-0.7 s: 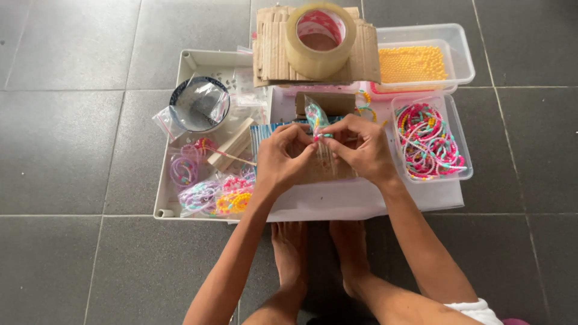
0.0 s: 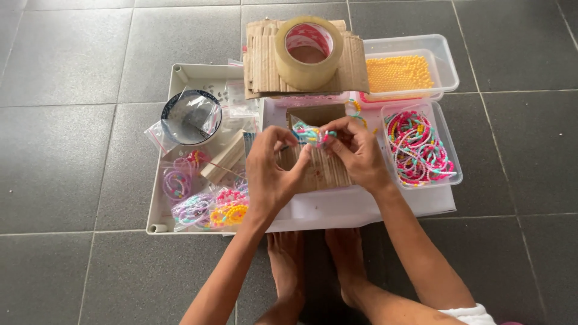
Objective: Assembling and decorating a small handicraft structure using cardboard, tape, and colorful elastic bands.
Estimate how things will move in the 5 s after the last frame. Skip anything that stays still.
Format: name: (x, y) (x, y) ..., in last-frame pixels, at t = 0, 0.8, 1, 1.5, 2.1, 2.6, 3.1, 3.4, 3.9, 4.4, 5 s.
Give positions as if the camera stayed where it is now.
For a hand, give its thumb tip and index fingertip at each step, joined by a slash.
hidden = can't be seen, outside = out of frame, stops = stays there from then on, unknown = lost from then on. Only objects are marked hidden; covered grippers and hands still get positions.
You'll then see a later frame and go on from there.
small clear bag of colorful bead bracelets: (312, 135) (321, 138) (317, 138) (312, 135) (318, 146) (317, 145) (314, 144) (316, 146) stops
left hand: (310, 150)/(296, 142) (313, 151)/(317, 123) (319, 155)/(316, 119) (315, 157)/(310, 117) (319, 155)/(319, 134) (319, 157)/(318, 133) (318, 154)/(316, 133) (317, 154)/(318, 136) (319, 156)/(322, 137) (321, 157)/(319, 135) (319, 157)/(318, 135)
right hand: (326, 137)/(323, 129) (325, 142)/(333, 134) (320, 144)/(325, 139) (326, 142)/(313, 135) (319, 148)/(322, 153) (319, 148)/(328, 135) (315, 149)/(317, 136) (317, 150)/(314, 147) (318, 153)/(321, 142) (322, 148)/(324, 135) (324, 147)/(321, 142)

